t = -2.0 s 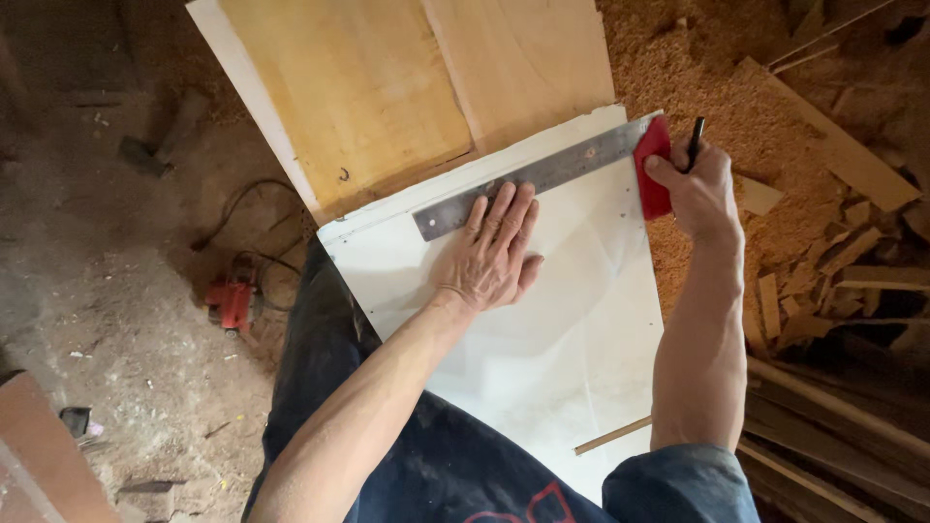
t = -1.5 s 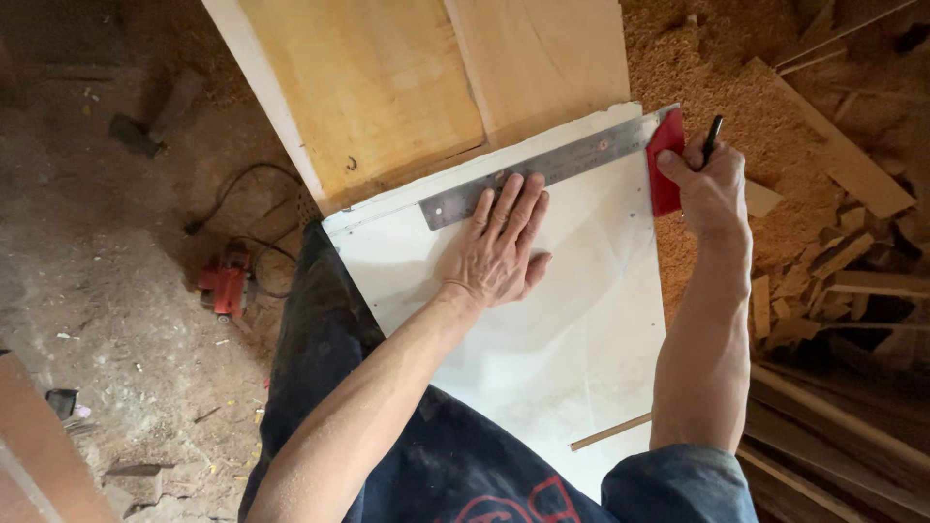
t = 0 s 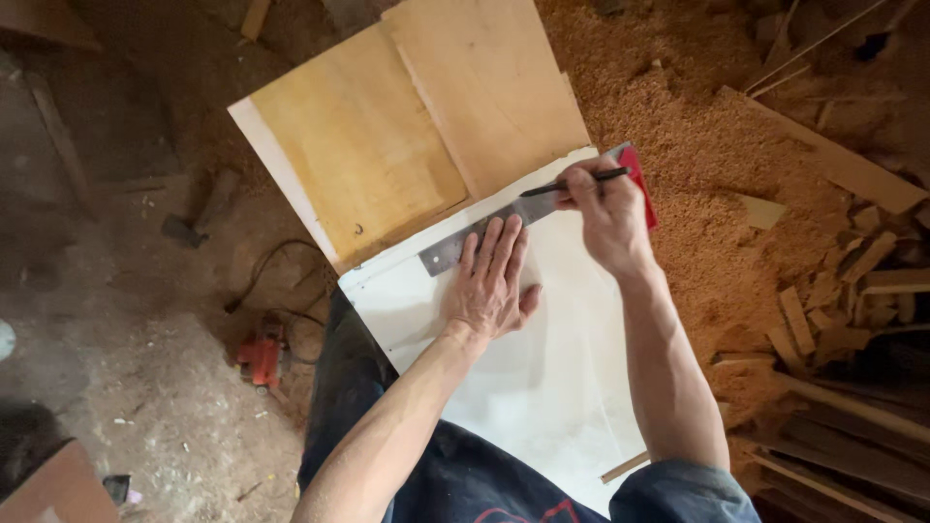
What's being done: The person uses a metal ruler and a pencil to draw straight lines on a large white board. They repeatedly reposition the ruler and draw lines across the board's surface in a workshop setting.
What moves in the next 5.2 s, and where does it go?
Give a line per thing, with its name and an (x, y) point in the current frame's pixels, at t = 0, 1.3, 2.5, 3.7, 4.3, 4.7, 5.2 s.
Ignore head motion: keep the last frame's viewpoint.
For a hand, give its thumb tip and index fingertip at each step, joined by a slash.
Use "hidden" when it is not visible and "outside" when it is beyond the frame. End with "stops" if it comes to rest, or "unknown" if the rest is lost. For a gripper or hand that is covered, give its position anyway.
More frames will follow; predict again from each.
metal try square with red handle: (535, 208) (531, 210) (526, 206) (519, 329) (281, 352) (337, 377) outside
black pencil: (574, 183) hidden (614, 168) (598, 421) (422, 418) (435, 470) outside
left hand: (535, 286)/(519, 227) (531, 289)/(521, 230) (533, 285)/(518, 227) (485, 407)/(485, 401) (371, 420)/(368, 396) (383, 405)/(369, 399) outside
right hand: (574, 178)/(566, 185) (552, 210)/(538, 199) (595, 159)/(582, 163) (588, 387)/(599, 412) (379, 409)/(398, 440) (410, 466)/(415, 484) outside

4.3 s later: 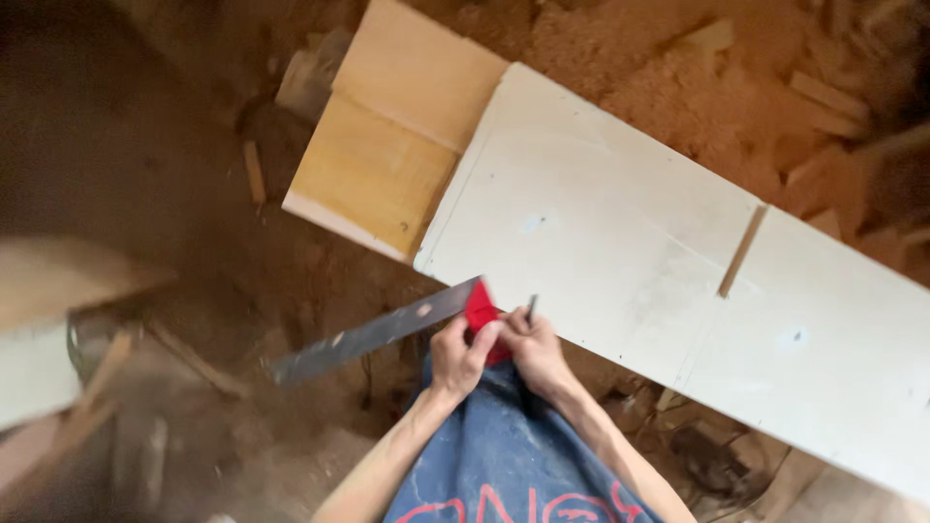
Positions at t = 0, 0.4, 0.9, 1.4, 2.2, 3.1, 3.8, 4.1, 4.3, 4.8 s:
metal try square with red handle: (407, 320) (452, 312) (757, 331) outside outside outside outside outside outside outside
black pencil: (530, 309) (563, 331) (778, 477) outside outside outside outside outside outside outside
left hand: (493, 323)/(483, 318) (497, 317)/(486, 321) (733, 403)/(731, 395) (860, 449)/(878, 447) outside outside outside outside outside outside
right hand: (497, 324)/(524, 334) (541, 335)/(555, 350) (798, 483)/(779, 465) outside outside outside outside outside outside outside

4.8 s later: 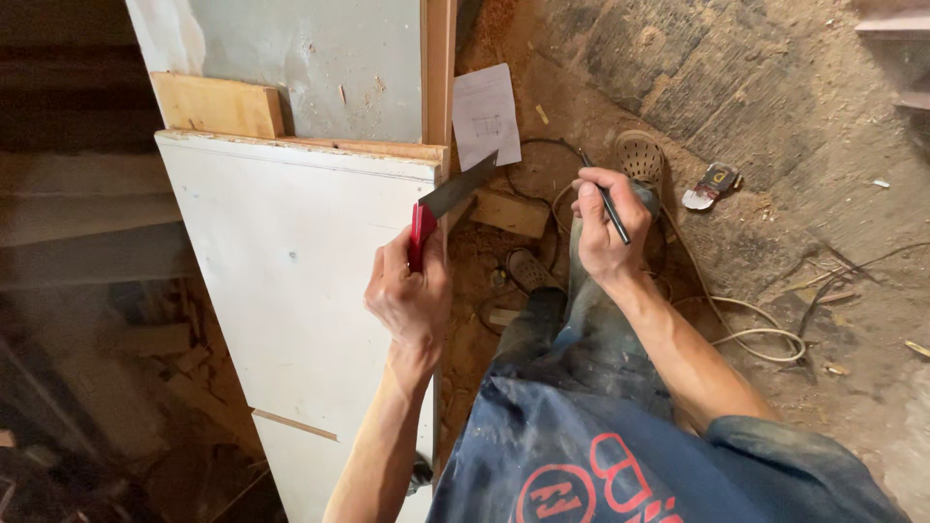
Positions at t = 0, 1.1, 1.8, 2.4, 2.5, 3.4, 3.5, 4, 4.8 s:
metal try square with red handle: (448, 193) (446, 185) (441, 185) (438, 189) (437, 187) (400, 175) (394, 205) (363, 191) (362, 187)
black pencil: (606, 200) (543, 178) (514, 171) (505, 195) (542, 163) (562, 228) (539, 211) (495, 205) (498, 205)
left hand: (431, 227)/(417, 224) (437, 219)/(416, 222) (433, 219)/(418, 217) (432, 222)/(417, 218) (433, 226)/(418, 221) (468, 334)/(415, 303) (458, 320)/(390, 274) (475, 282)/(418, 210) (466, 281)/(417, 210)
right hand: (586, 185)/(585, 176) (533, 180)/(522, 172) (514, 169)/(499, 163) (499, 179)/(485, 185) (527, 164)/(508, 175) (509, 241)/(536, 250) (497, 221)/(521, 229) (452, 227)/(481, 230) (450, 226)/(482, 232)

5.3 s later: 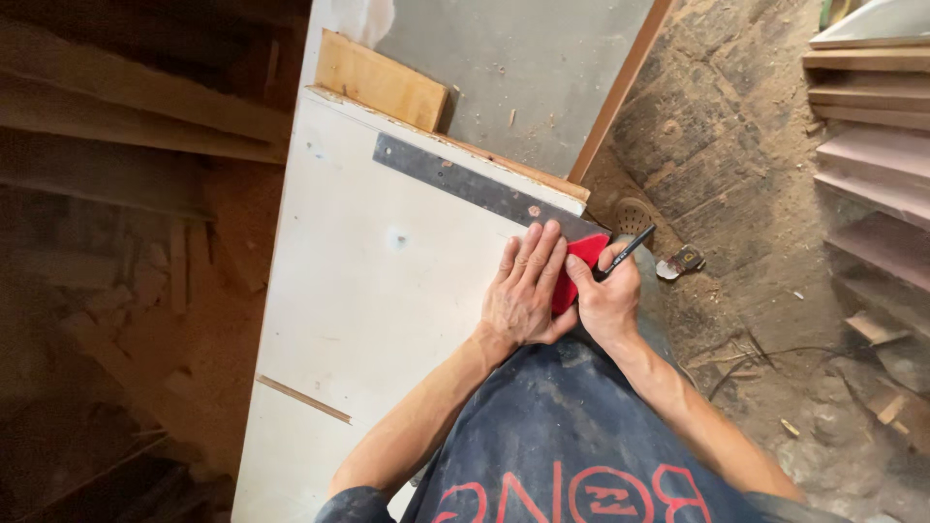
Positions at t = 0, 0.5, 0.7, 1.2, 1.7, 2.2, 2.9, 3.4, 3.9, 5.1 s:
metal try square with red handle: (501, 200) (500, 196) (503, 198) (490, 192) (460, 177) (503, 207) (195, 368) (277, 242) (351, 136) (367, 138)
black pencil: (625, 253) (628, 251) (630, 251) (563, 186) (480, 177) (646, 262) (476, 287) (360, 305) (500, 153) (509, 139)
left hand: (574, 305)/(557, 237) (572, 308)/(557, 238) (573, 309)/(557, 237) (573, 307)/(558, 237) (572, 308)/(559, 245) (564, 332)/(538, 269) (204, 399)/(223, 383) (238, 232)/(248, 220) (275, 122)/(278, 111) (289, 124)/(287, 117)
right hand: (571, 257)/(601, 266) (574, 257)/(602, 266) (572, 256)/(600, 266) (542, 190)/(539, 186) (470, 178)/(467, 169) (588, 255)/(622, 263) unknown

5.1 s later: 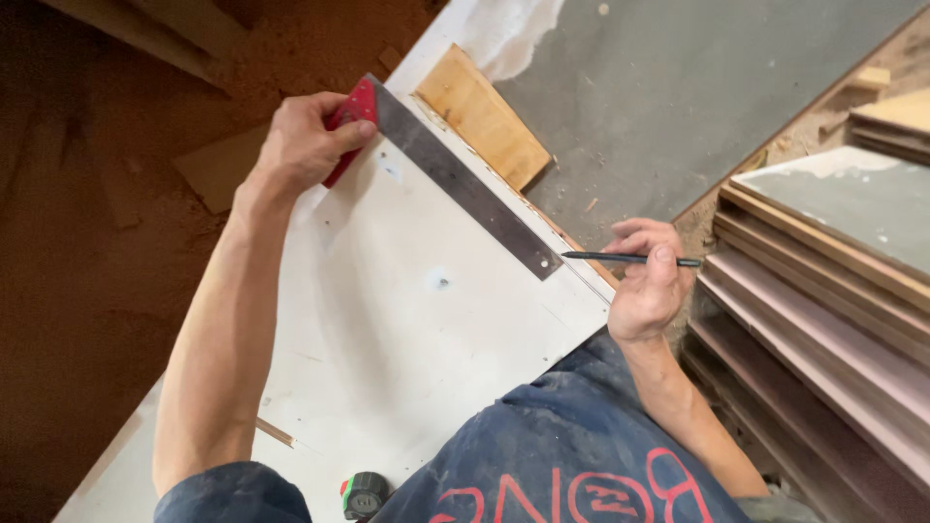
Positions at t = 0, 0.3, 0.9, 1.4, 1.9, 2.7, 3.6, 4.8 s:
metal try square with red handle: (448, 171) (440, 166) (441, 167) (443, 169) (443, 159) (441, 156) (457, 238) (683, 213)
black pencil: (631, 259) (634, 257) (626, 245) (605, 243) (488, 143) (512, 183) (514, 247) (670, 267)
long white board: (341, 370) (341, 370) (341, 370) (341, 370) (341, 370) (341, 370) (341, 370) (364, 346)
left hand: (372, 128)/(360, 111) (371, 125)/(361, 110) (369, 122)/(362, 110) (370, 125)/(361, 111) (373, 126)/(357, 104) (374, 126)/(358, 105) (382, 253)/(358, 214) (290, 258)/(275, 265)
right hand: (668, 249)/(626, 247) (688, 246)/(645, 241) (675, 247)/(635, 237) (641, 243)/(610, 236) (481, 157)/(478, 145) (471, 170)/(468, 158) (492, 281)/(520, 260) (650, 261)/(664, 272)

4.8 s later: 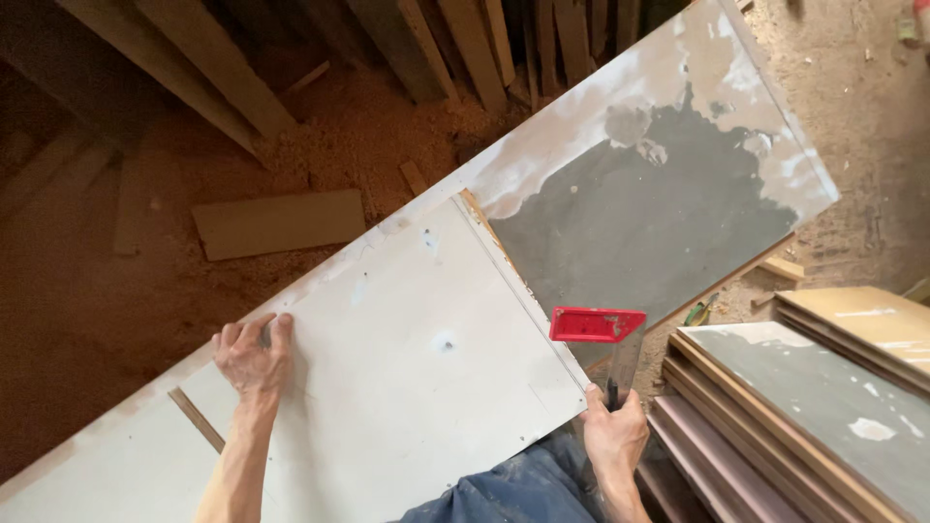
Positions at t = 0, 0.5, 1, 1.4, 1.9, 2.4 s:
metal try square with red handle: (622, 349) (676, 300) (422, 311) (375, 331) (403, 341) (403, 341)
black pencil: (612, 395) (655, 355) (447, 354) (416, 335) (461, 295) (461, 295)
long white board: (327, 414) (353, 395) (334, 387) (234, 479) stops
left hand: (287, 319)/(271, 321) (324, 287)/(307, 295) (283, 296)/(285, 284) (234, 372)/(231, 360) outside outside
right hand: (591, 384)/(602, 396) (651, 341)/(662, 356) (429, 357)/(466, 345) (391, 367)/(404, 345) (426, 396)/(448, 351) (468, 392)/(486, 357)

